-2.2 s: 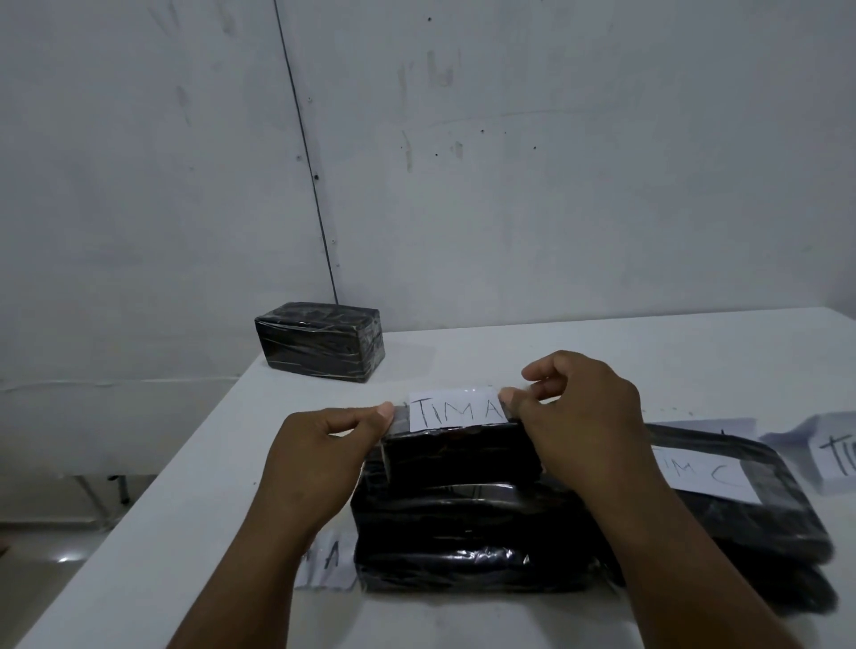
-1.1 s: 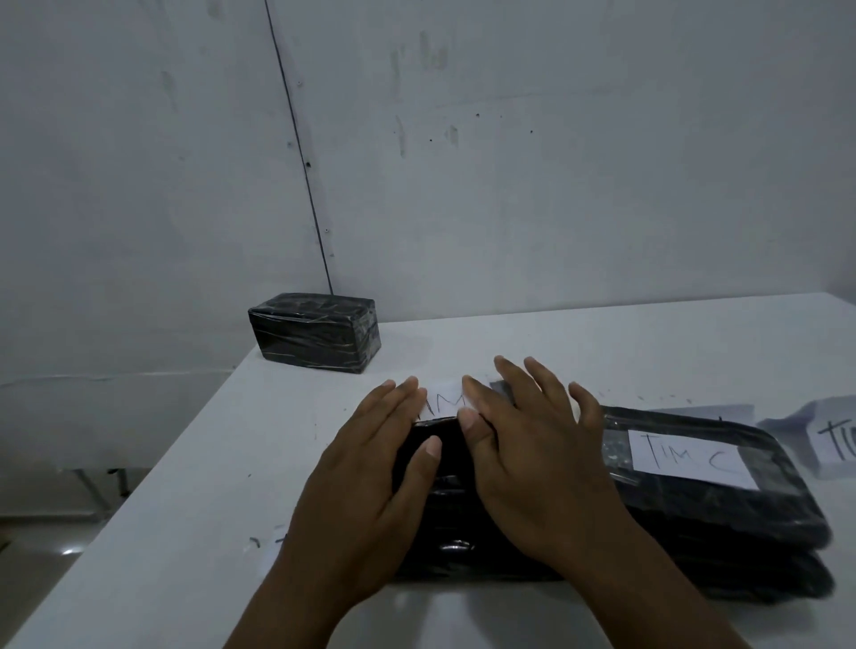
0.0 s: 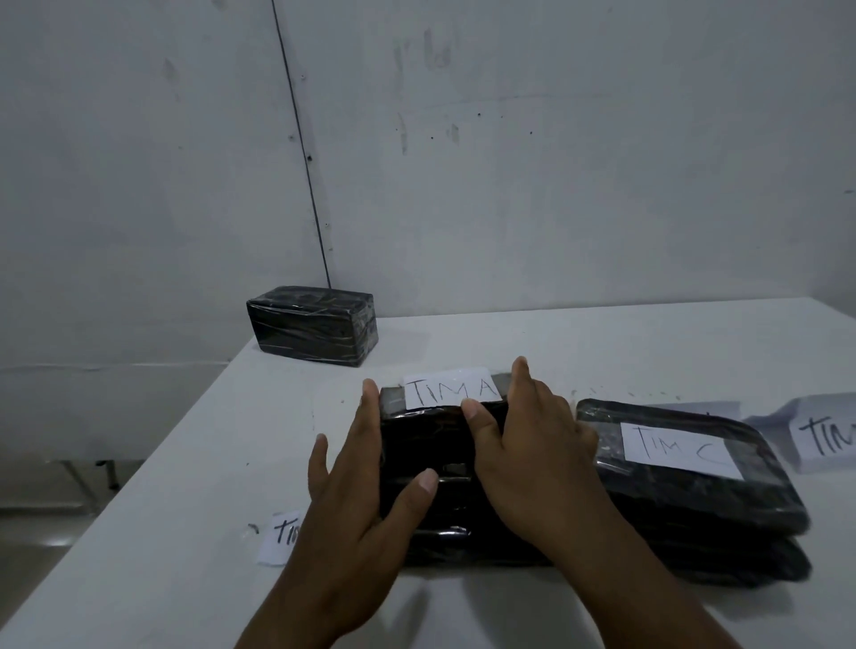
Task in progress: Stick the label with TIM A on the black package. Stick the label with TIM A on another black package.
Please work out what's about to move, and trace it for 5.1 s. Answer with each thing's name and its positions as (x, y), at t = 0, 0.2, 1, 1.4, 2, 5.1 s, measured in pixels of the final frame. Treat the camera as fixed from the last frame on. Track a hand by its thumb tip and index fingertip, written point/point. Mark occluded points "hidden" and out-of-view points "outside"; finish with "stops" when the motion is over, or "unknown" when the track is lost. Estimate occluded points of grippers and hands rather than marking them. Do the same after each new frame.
crumpled taped label marked Tim A: (282, 537) (282, 537) (262, 530) (277, 544) (293, 546) (279, 297)
left hand: (424, 476)/(370, 379) (402, 471)/(372, 377) (284, 525)/(287, 516) (271, 512)/(287, 523) (287, 500)/(293, 519) unknown
right hand: (472, 393)/(522, 350) (475, 392)/(517, 345) (268, 516)/(255, 477) (288, 510)/(284, 493) (295, 502)/(297, 490) (322, 304)/(326, 310)

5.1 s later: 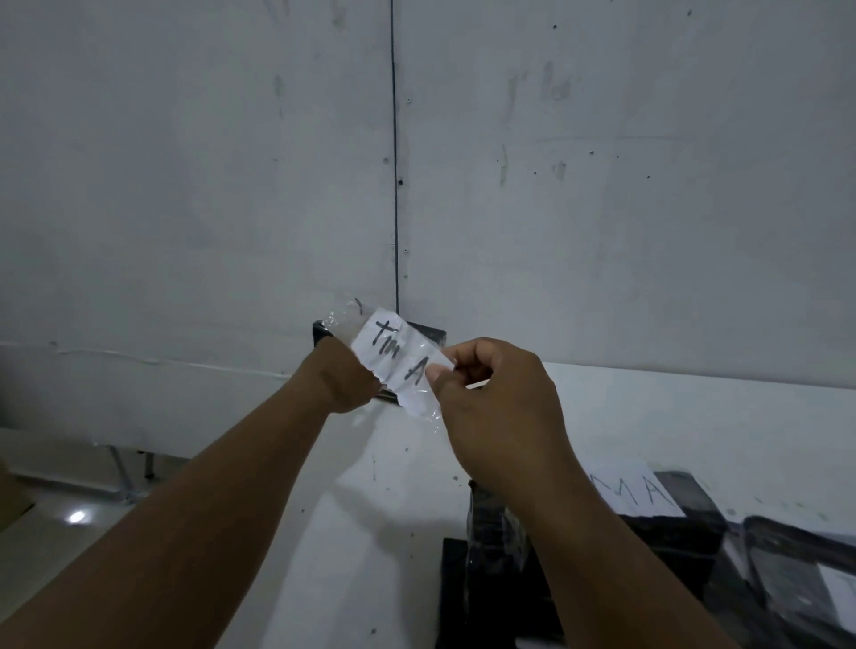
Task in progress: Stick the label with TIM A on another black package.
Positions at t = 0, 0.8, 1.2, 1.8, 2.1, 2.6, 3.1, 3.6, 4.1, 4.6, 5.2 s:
crumpled taped label marked Tim A: (399, 355) (402, 345) (412, 352) (327, 406) (295, 430) (257, 461) (289, 474) (281, 483) (277, 483) (276, 482) (282, 489)
large black wrapped box: hidden hidden (361, 429) (313, 551) (298, 550) (285, 558) stops
right hand: (430, 358)/(436, 368) (429, 351)/(434, 349) (444, 357)/(450, 354) (368, 401)/(381, 398) (342, 422)/(359, 413) (305, 437)/(328, 424) (348, 448)/(368, 427) (336, 461)/(358, 438) (334, 462)/(359, 430) (332, 462)/(358, 431) (266, 505)/(288, 450)

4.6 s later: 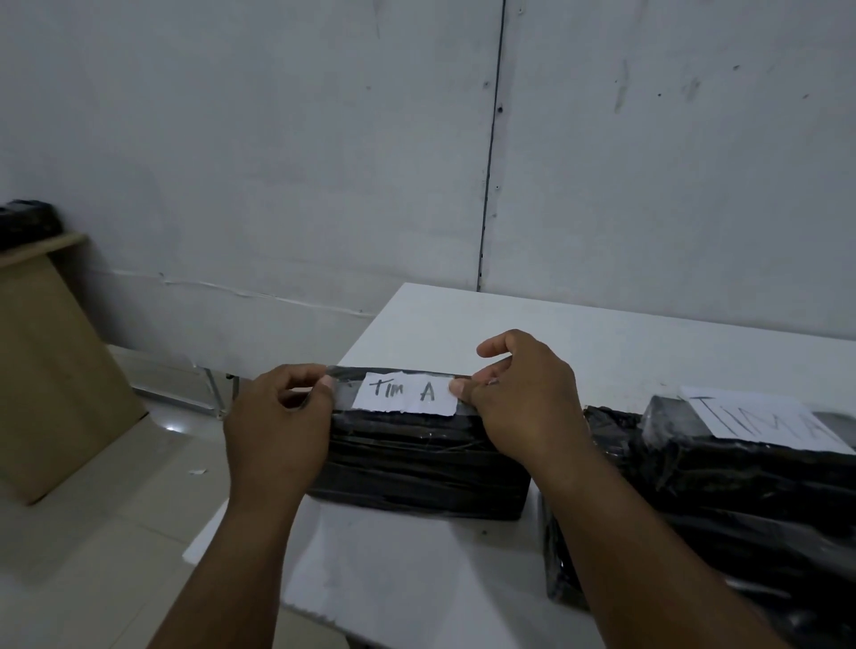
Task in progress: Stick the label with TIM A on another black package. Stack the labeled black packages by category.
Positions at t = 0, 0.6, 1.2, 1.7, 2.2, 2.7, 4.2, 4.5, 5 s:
white paper label marked TIM A: (765, 420) (765, 420) (765, 420) (765, 420) (765, 420) (765, 420) (411, 338) (403, 333) (413, 325)
small black wrapped package: (756, 464) (756, 464) (756, 464) (756, 464) (756, 464) (756, 464) (415, 370) (404, 368) (411, 361)
left hand: (323, 376)/(329, 371) (396, 430)/(409, 388) (400, 423)/(378, 377) (407, 418)/(352, 376) (485, 398)/(438, 330) (779, 495)/(683, 354) (335, 332)/(366, 368) (326, 336)/(344, 342) (330, 329)/(359, 340)
right hand: (453, 380)/(478, 353) (411, 405)/(415, 364) (427, 417)/(476, 367) (433, 414)/(518, 376) (539, 367)/(555, 300) (743, 481)/outside (435, 379)/(473, 306) (472, 319)/(495, 311) (472, 317)/(478, 338)

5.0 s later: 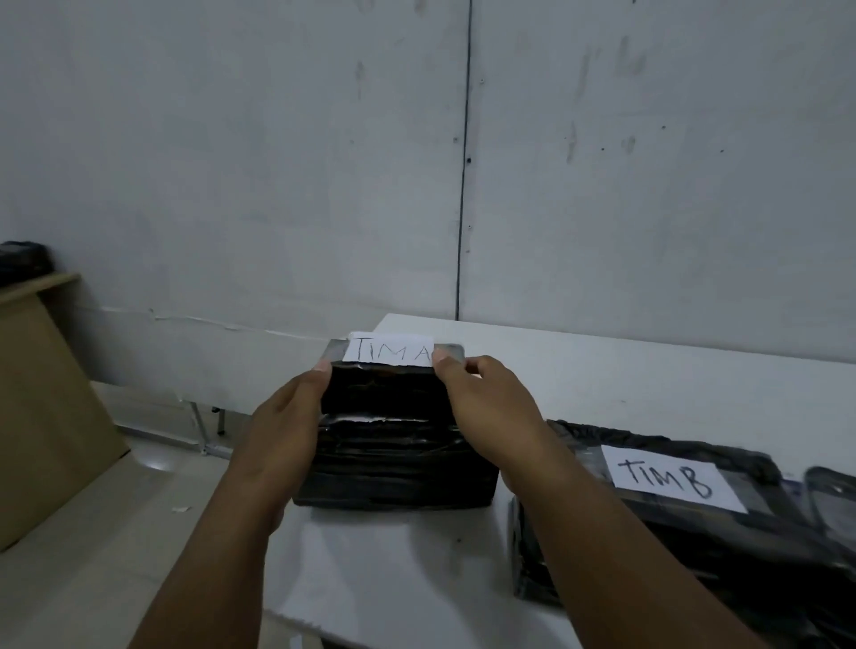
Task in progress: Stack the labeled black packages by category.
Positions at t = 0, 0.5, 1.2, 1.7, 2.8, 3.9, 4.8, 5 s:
white paper label marked TIM A: (391, 351) (542, 217) outside outside outside (845, 308) stops
small black wrapped package: (389, 381) (544, 256) outside outside outside outside stops
large black wrapped box: (395, 463) (540, 354) outside outside (834, 417) outside stops
left hand: (319, 356)/(344, 364) (461, 225)/(456, 270) outside outside (813, 330)/(829, 351) (808, 451)/(690, 374) (683, 631)/(650, 452) (667, 622)/(636, 448)
right hand: (440, 342)/(450, 361) (626, 220)/(606, 295) outside outside outside outside (658, 556)/(692, 464) (673, 478)/(685, 456)

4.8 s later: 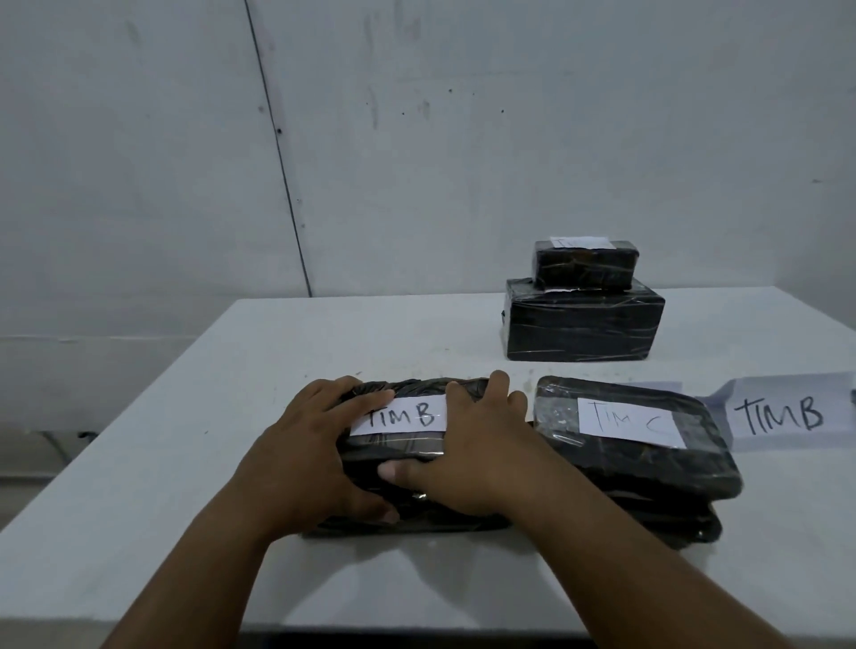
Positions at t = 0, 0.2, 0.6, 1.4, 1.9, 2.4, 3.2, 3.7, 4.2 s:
black package stack labeled TIM B: (401, 455) (396, 457) (384, 454) (454, 353) (823, 240) (794, 302) (726, 326) (712, 313) (712, 313)
left hand: (395, 528)/(396, 387) (385, 524)/(386, 386) (360, 488)/(300, 367) (354, 323)/(364, 313) (782, 206)/(740, 225) (763, 281)/(729, 294) (683, 301)/(667, 312) (711, 276)/(664, 289) (573, 407)/(525, 397)
right hand: (379, 472)/(444, 391) (397, 404)/(442, 385) (389, 419)/(430, 376) (512, 343)/(567, 259) outside (837, 268)/(855, 248) (743, 296)/(761, 283) (741, 264)/(755, 254) (661, 424)/(694, 388)

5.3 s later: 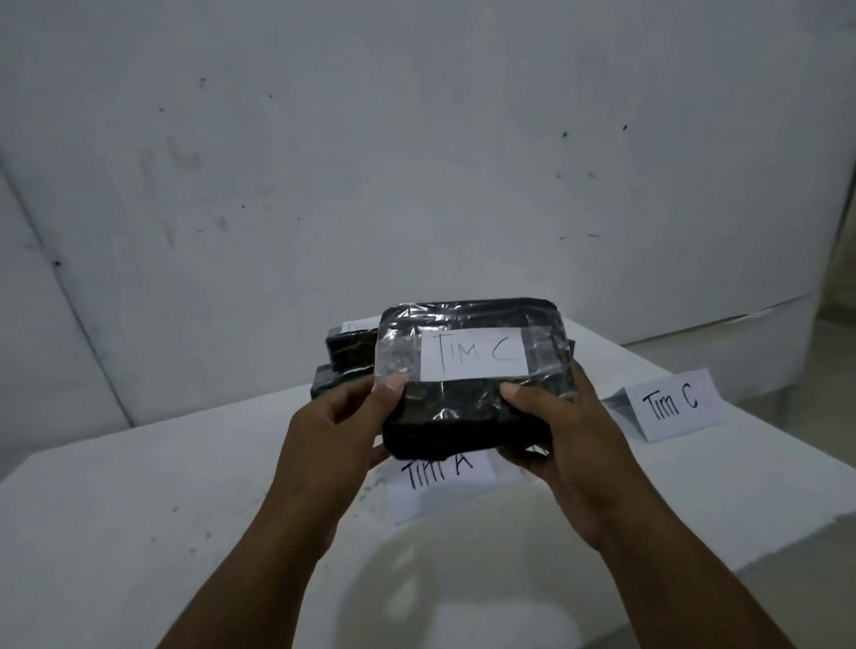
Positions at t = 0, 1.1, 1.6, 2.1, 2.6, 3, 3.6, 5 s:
large black wrapped box: (337, 383) (337, 383) (337, 383) (337, 383) (337, 383) (337, 383) (337, 383) (406, 389)
black package stack labeled TIM B: (503, 358) (503, 358) (503, 358) (503, 358) (503, 358) (535, 361) (511, 360) (480, 324)
black package stack labeled TIM C: (471, 379) (618, 342) (609, 339) (582, 323) (578, 315) stops
left hand: (392, 379)/(398, 375) (611, 364)/(601, 324) (603, 353)/(590, 338) (573, 337)/(571, 328) (596, 327)/(571, 319) (538, 357)/(522, 324) (502, 379)/(502, 343) (401, 353)/(382, 303)
right hand: (504, 395)/(516, 353) (641, 328)/(644, 331) (629, 329)/(632, 334) (599, 318)/(598, 320) (598, 308)/(605, 316) (560, 319)/(560, 312) (542, 383)/(545, 329) (438, 377)/(434, 310)

